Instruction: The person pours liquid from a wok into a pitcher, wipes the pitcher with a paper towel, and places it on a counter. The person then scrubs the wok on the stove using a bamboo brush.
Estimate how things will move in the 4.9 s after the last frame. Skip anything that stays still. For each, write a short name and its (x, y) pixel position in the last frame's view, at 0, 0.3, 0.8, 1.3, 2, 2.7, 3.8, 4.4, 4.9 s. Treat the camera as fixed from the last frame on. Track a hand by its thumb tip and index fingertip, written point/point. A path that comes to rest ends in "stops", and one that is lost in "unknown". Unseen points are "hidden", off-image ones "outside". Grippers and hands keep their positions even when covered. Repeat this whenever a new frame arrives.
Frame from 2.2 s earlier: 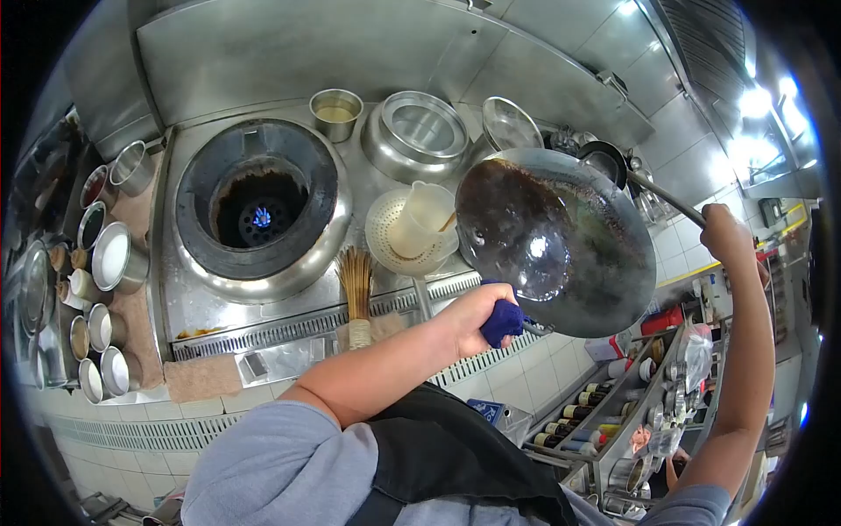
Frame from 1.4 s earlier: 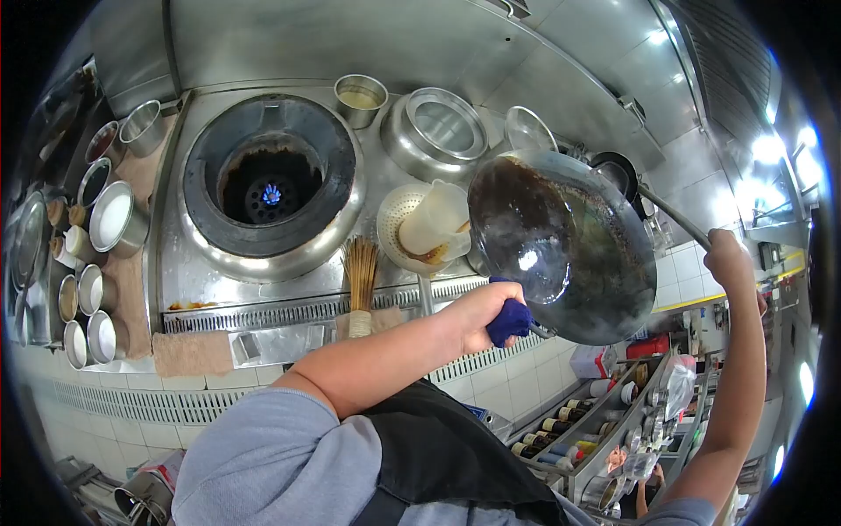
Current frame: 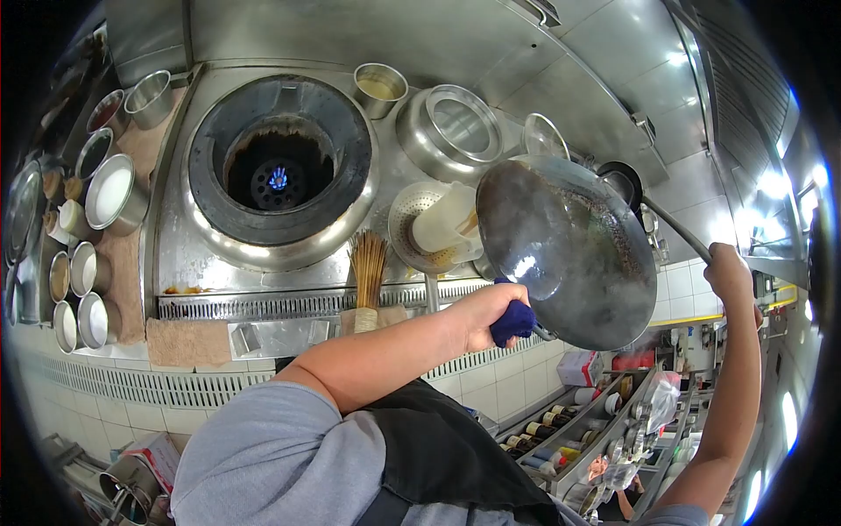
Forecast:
large dark wok: (566, 251) (566, 249) (566, 248) (568, 249) (574, 259) (577, 259) (583, 259) (585, 254) (586, 243)
steel ladle with wooden handle: (675, 225) (677, 222) (678, 220) (679, 221) (683, 233) (683, 233) (688, 230) (688, 218) (687, 189)
left hand: (530, 300)/(526, 304) (528, 299)/(525, 302) (527, 298)/(525, 302) (529, 299)/(526, 304) (533, 307)/(527, 309) (533, 306)/(526, 309) (534, 304)/(528, 310) (529, 301)/(526, 313) (512, 299)/(513, 311)
right hand: (715, 268)/(715, 262) (716, 266)/(716, 260) (718, 262)/(718, 257) (719, 262)/(719, 258) (721, 273)/(721, 271) (722, 273)/(721, 267) (727, 271)/(726, 262) (731, 260)/(730, 254) (736, 232)/(734, 226)

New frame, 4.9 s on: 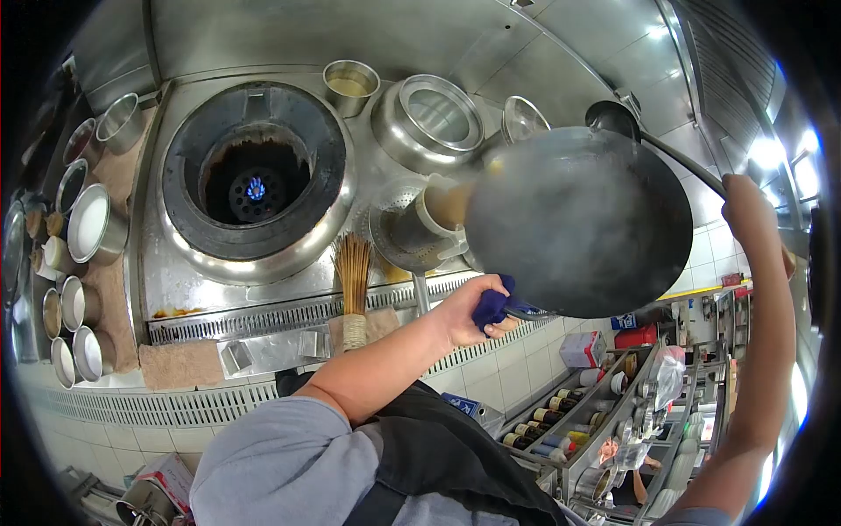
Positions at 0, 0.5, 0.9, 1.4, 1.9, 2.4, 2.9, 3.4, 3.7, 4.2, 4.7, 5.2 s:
large dark wok: (578, 222) (582, 194) (588, 199) (581, 220) (551, 172) (508, 146) (459, 73) (472, 61) (462, 62) (403, 65) (274, 137) (233, 166)
steel ladle with wooden handle: (681, 158) (667, 100) (682, 116) (692, 183) (639, 240) (523, 217) (529, 201) (472, 245) (503, 276) (516, 261) (539, 191) (443, 117)
blue cloth: (493, 305) (475, 301) (481, 304) (481, 308) (478, 269) (486, 272) (453, 250) (480, 263) (472, 256) (424, 242) (262, 269) (226, 279)
left hand: (505, 289)/(506, 300) (487, 283)/(513, 287) (487, 286)/(517, 294) (486, 289)/(502, 300) (471, 251)/(472, 244) (462, 235)/(458, 225) (419, 213)/(418, 187) (437, 214)/(433, 198) (428, 209)/(425, 196) (394, 195)/(385, 186) (244, 225)/(255, 235) (225, 256)/(228, 257)
right hand: (736, 200)/(733, 194) (745, 147)/(739, 141) (751, 169)/(745, 152) (728, 253)/(729, 245) (593, 303)/(598, 286) (493, 307)/(493, 288) (516, 297)/(524, 283) (483, 324)/(492, 314) (514, 348)/(522, 337) (527, 338)/(534, 327) (507, 277)/(500, 269) (432, 125)/(431, 126)

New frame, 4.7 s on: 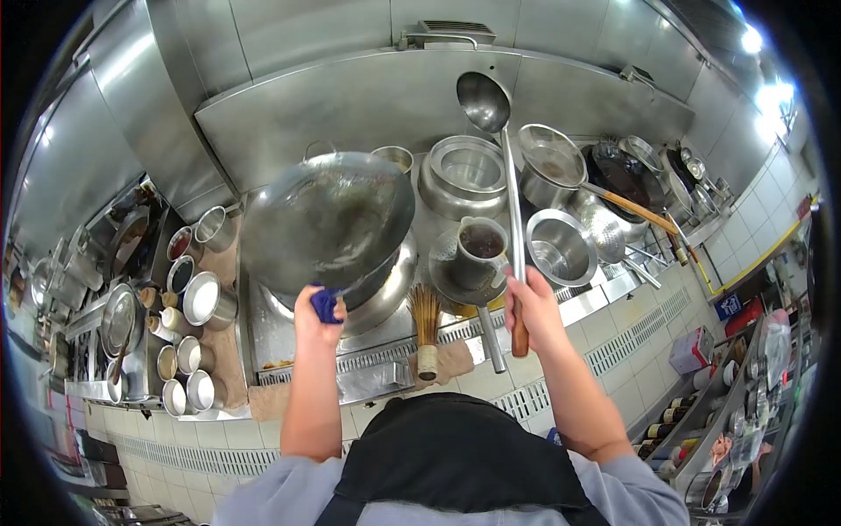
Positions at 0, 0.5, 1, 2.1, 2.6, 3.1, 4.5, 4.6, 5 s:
large dark wok: (328, 225) (309, 250) (314, 247) (319, 246) stops
steel ladle with wooden handle: (514, 204) (460, 175) (443, 170) (476, 172) (466, 171) (394, 232) (364, 287) stops
blue cloth: (326, 305) (318, 328) (331, 322) (295, 392) (286, 400) stops
left hand: (316, 284)/(325, 290) (311, 312)/(314, 313) (327, 309)/(331, 310) (305, 394)/(287, 389) (313, 343)/(300, 321) (352, 312)/(338, 321) (356, 368)/(350, 357) (356, 373)/(351, 363) (370, 435)/(363, 431)
right hand: (510, 281)/(505, 277) (451, 183)/(450, 185) (452, 177)/(442, 175) (475, 187)/(476, 189) (470, 171)/(460, 173) (404, 252)/(393, 254) (485, 325)/(496, 320) (498, 303)/(513, 296) (515, 253)/(497, 266)

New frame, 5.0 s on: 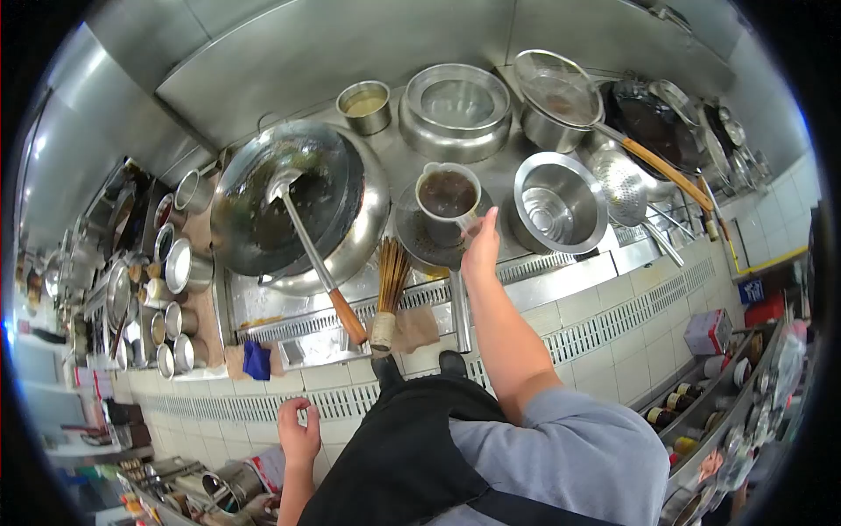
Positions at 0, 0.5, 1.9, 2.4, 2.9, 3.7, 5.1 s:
clear plastic pitcher: (447, 204) (460, 179) (462, 83) (469, 80) (464, 104) (445, 199) hidden
left hand: (311, 409)/(304, 405) (357, 477)/(351, 478) (418, 476)/(413, 483) (426, 475)/(422, 481) (407, 471)/(402, 475) (425, 524)/outside (356, 511)/(359, 512)
right hand: (492, 209)/(470, 223) (520, 163)/(505, 178) (502, 66)/(493, 72) (511, 60)/(502, 66) (523, 78)/(507, 87) (493, 176)/(480, 185) (196, 315)/(188, 299)

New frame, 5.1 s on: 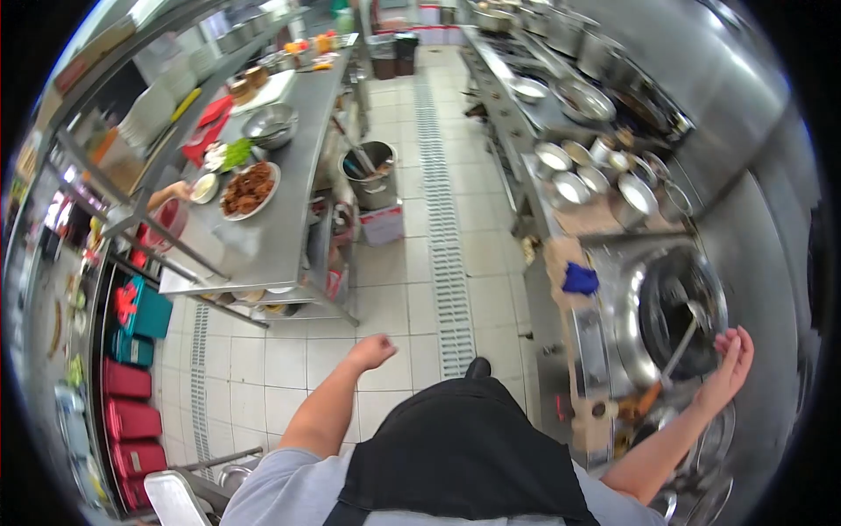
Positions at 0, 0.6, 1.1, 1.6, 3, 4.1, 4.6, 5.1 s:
white paper towel: hidden hidden hidden hidden outside (436, 127) (487, 206) (560, 354)
left hand: (395, 349)/(386, 348) (359, 330)/(349, 337) (393, 267)/(392, 275) (400, 259)/(391, 265) (435, 136)/(438, 142) (456, 77)/(450, 98) (488, 202)/(470, 216) (556, 353)/(540, 363)
right hand: (736, 340)/(737, 327) (553, 77)/(550, 77) (401, 45)/(399, 44) (315, 7)/(312, 5) outside (434, 129)/(442, 133) (477, 191)/(483, 207) (539, 345)/(559, 357)

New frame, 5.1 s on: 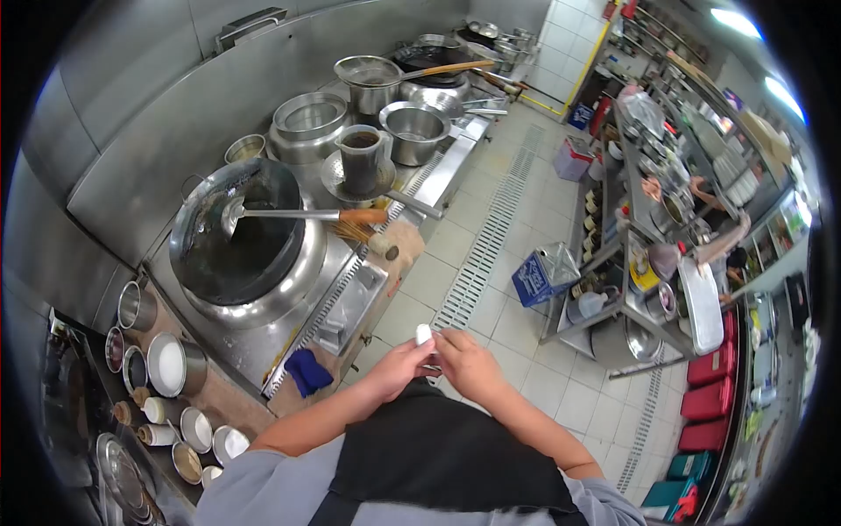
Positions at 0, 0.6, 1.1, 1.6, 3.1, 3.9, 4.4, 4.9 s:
clear plastic pitcher: (361, 156) (361, 156) (362, 154) (361, 149) (368, 140) (384, 135) (386, 131) (387, 127)
white paper towel: (424, 337) (444, 197) (341, 180) (371, 163) (362, 181) (354, 183) (362, 144) (379, 146)
left hand: (429, 340)/(441, 343) (439, 195)/(432, 175) (338, 184)/(326, 179) (375, 171)/(363, 162) (358, 180)/(352, 179) (342, 184)/(345, 178) (362, 148)/(364, 148) (389, 151)/(374, 145)
right hand: (441, 359)/(435, 336) (438, 171)/(422, 190) (383, 135)/(378, 136) (384, 139)/(379, 147) (388, 112)/(387, 116) (400, 104)/(387, 112) stops

